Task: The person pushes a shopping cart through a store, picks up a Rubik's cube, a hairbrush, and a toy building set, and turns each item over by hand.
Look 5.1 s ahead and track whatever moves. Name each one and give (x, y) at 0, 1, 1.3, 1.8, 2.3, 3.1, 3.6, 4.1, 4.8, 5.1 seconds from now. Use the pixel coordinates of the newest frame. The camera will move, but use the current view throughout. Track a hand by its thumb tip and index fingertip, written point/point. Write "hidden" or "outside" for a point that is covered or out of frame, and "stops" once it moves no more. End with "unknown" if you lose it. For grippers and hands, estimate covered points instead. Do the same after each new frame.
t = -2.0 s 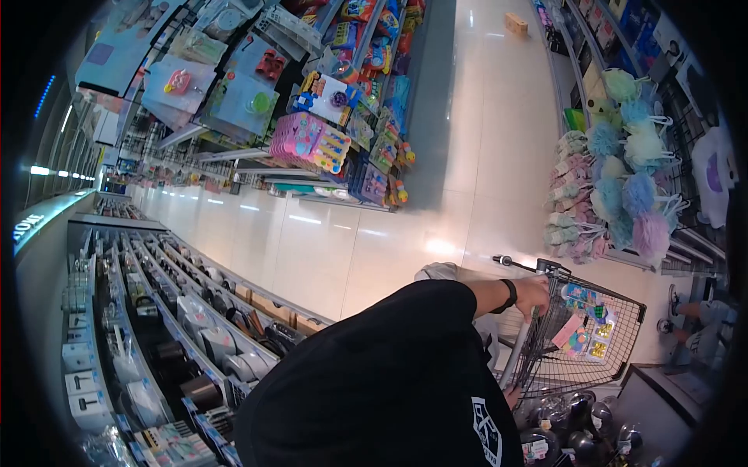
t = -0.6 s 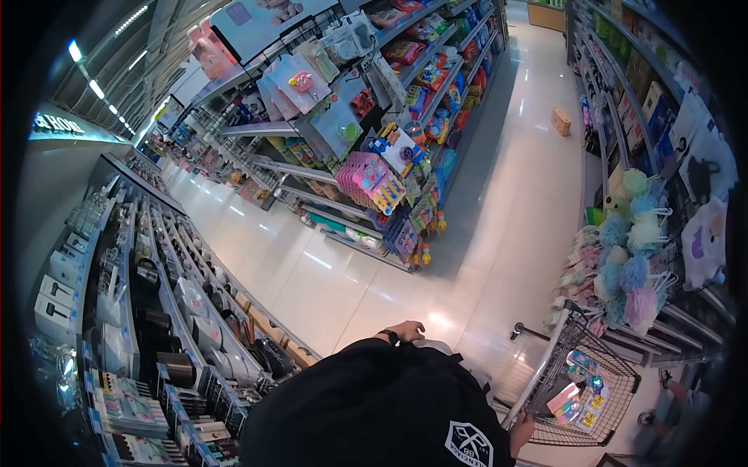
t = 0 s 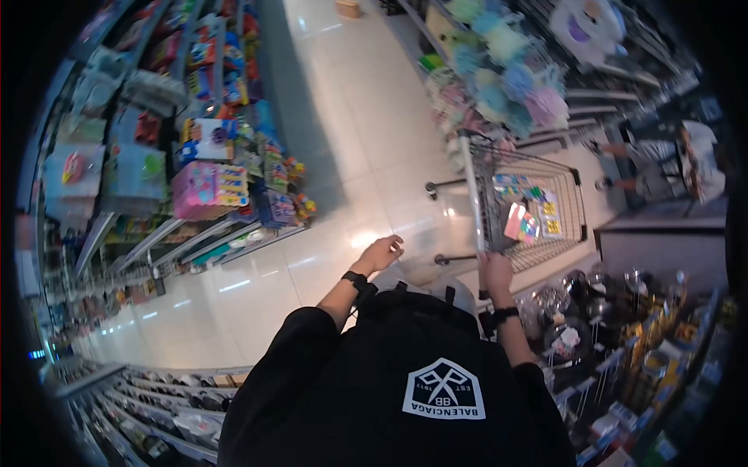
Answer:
metal wire shopping cart: (522, 208) (455, 237) (459, 233) (479, 215) stops
Rubik's cube in blue blister pack: (534, 196) (514, 218) (516, 222) (488, 246) (377, 308) (349, 336) (364, 330) (363, 343) (325, 314) (275, 296)
left hand: (403, 252)/(401, 244) (424, 218)/(414, 216) (425, 217)/(413, 215) (432, 226)/(413, 212) (342, 320)/(346, 301) (355, 368)/(348, 365) (353, 360)/(338, 337) (378, 373)/(348, 337) (301, 335)/(295, 332) (261, 312)/(255, 307)
right hand: (482, 254)/(487, 258) (511, 221)/(506, 226) (509, 230)/(509, 231) (506, 255)/(509, 247) (431, 312)/(422, 294) (373, 353)/(367, 315) (381, 355)/(377, 328) (395, 356)/(383, 356) (340, 306)/(344, 278) (276, 304)/(295, 268)

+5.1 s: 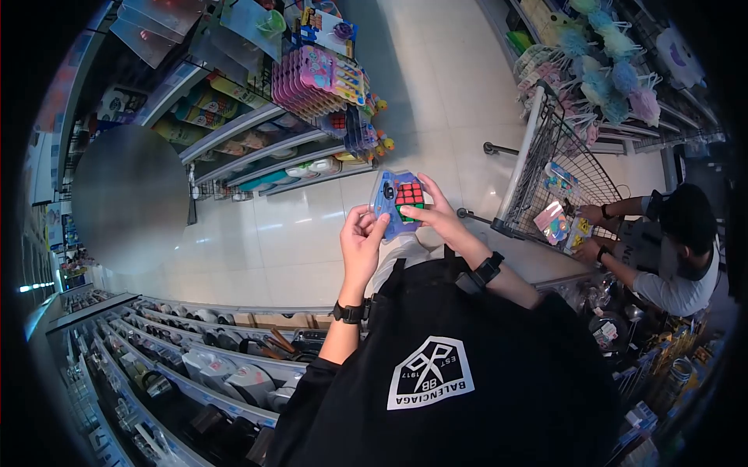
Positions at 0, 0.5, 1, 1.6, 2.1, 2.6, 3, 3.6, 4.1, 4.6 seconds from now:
metal wire shopping cart: (555, 181) (555, 181) (555, 181) (555, 181) (555, 181) (555, 181) (555, 181) (555, 181) (555, 181) (527, 171)
Rubik's cube in blue blister pack: (400, 202) (386, 154) (374, 121) (365, 111) (361, 106) (360, 105) (354, 116) stops
left hand: (385, 215)/(376, 209) (361, 159)/(354, 152) (341, 131)/(335, 130) (341, 127)/(325, 104) (339, 131)/(321, 114) (343, 123)/(340, 130) (342, 138)/(334, 129) (384, 205)/(394, 194) (494, 236)/(504, 225) (479, 186)/(480, 181)
right hand: (406, 207)/(423, 176) (388, 159)/(411, 138) (379, 121)/(400, 112) (373, 112)/(389, 99) (366, 106)/(385, 93) (363, 108)/(384, 91) (390, 155)/(400, 146) (434, 272)/(448, 269) (469, 275)/(486, 268) (490, 223)/(502, 219)

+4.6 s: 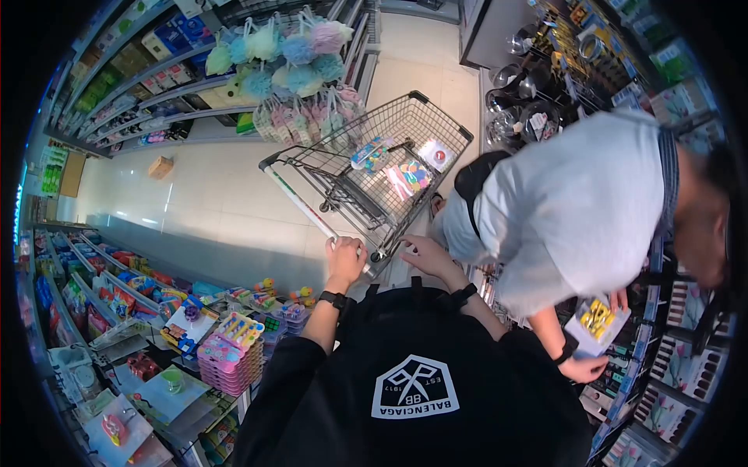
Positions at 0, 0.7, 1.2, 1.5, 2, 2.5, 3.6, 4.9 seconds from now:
metal wire shopping cart: (368, 175) (362, 191) (369, 182) (360, 181) (347, 185) (345, 187) (369, 204) (369, 204)
red round toy on white card: (437, 155) (437, 155) (428, 159) (427, 166) (411, 155) (332, 185) (467, 373) (553, 447)
left hand: (366, 252)/(362, 249) (297, 219)/(288, 222) (295, 221)/(290, 222) (294, 227)/(285, 228) (289, 221)/(281, 227) (276, 225)/(274, 229) (457, 365)/(439, 360) (518, 414)/(474, 420)
right hand: (401, 257)/(401, 241) (421, 194)/(422, 194) (427, 174)/(437, 167) (433, 177)/(438, 173) (410, 162)/(414, 165) (338, 195)/(332, 179) (423, 323)/(424, 331) (515, 367)/(525, 383)

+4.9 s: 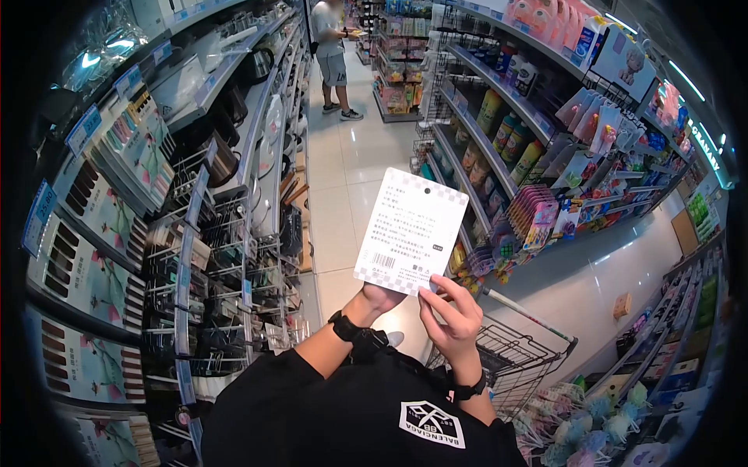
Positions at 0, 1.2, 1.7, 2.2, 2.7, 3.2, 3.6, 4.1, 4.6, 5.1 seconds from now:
metal wire shopping cart: (514, 362) (514, 362) (514, 362) (514, 362) (514, 362) (514, 362) (514, 362) (506, 384) (509, 376) (495, 373)
red round toy on white card: (410, 231) (469, 255) (467, 271) (493, 305) (504, 312) (483, 336) (443, 368) (459, 352) (494, 289) (480, 301)
left hand: (377, 253)/(415, 241) (435, 280)/(428, 267) (443, 283)/(447, 283) (471, 328)/(472, 317) (485, 330)/(484, 313) (470, 331)/(470, 331) (448, 368)/(437, 361) (459, 346)/(451, 338) (491, 284)/(493, 283) (482, 294)/(484, 290)
right hand: (426, 301)/(426, 290) (476, 287)/(465, 276) (474, 313)/(469, 296) (498, 336)/(505, 315) (504, 338)/(509, 326) (493, 357)/(489, 350) (451, 379)/(456, 375) (422, 395)/(429, 393) (422, 367)/(435, 375) (409, 378)/(413, 384)

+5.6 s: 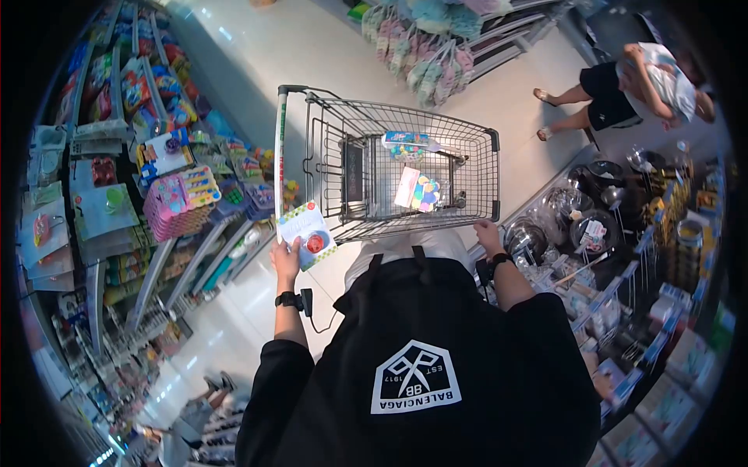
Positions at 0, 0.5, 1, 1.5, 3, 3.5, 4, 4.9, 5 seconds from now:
metal wire shopping cart: (392, 166) (375, 187) (360, 206) (343, 231) (343, 248) (329, 256) (304, 276) (238, 340) (238, 340)
red round toy on white card: (306, 235) (313, 280) (323, 312) (323, 341) (323, 345) (318, 350) (291, 358) (235, 299) (218, 253)
left hand: (299, 239)/(292, 239) (308, 284)/(299, 282) (318, 317)/(316, 317) (317, 346)/(317, 346) (319, 351)/(313, 353) (316, 356)/(313, 359) (288, 366)/(283, 366) (251, 326)/(240, 315) (254, 298)/(235, 289)
right hand: (474, 224)/(475, 220) (480, 181)/(487, 174) (452, 159)/(453, 158) (429, 170)/(430, 167) (429, 178)/(430, 167) (415, 179)/(419, 177) (398, 222)/(399, 210) (253, 310)/(230, 286) (229, 271)/(212, 245)

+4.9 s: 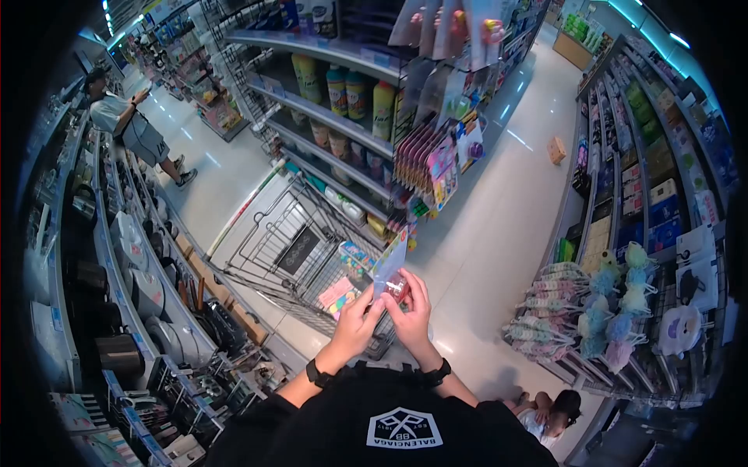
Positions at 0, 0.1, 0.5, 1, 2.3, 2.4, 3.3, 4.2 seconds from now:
red round toy on white card: (390, 271) (436, 250) (492, 114) (486, 101) (469, 102) (469, 102) (469, 102) hidden
left hand: (381, 301)/(381, 282) (416, 304)/(411, 277) (440, 325)/(428, 307) (410, 336)/(395, 321) (426, 340)/(411, 326) (433, 337)/(418, 324) (392, 314)/(379, 301) (243, 277)/(237, 276)
right hand: (386, 294)/(407, 267) (430, 271)/(448, 247) (503, 133)/(518, 112) (491, 112)/(504, 93) (465, 289)/(462, 278) (469, 289)/(466, 278) (435, 279)/(433, 269) (307, 219)/(308, 214)

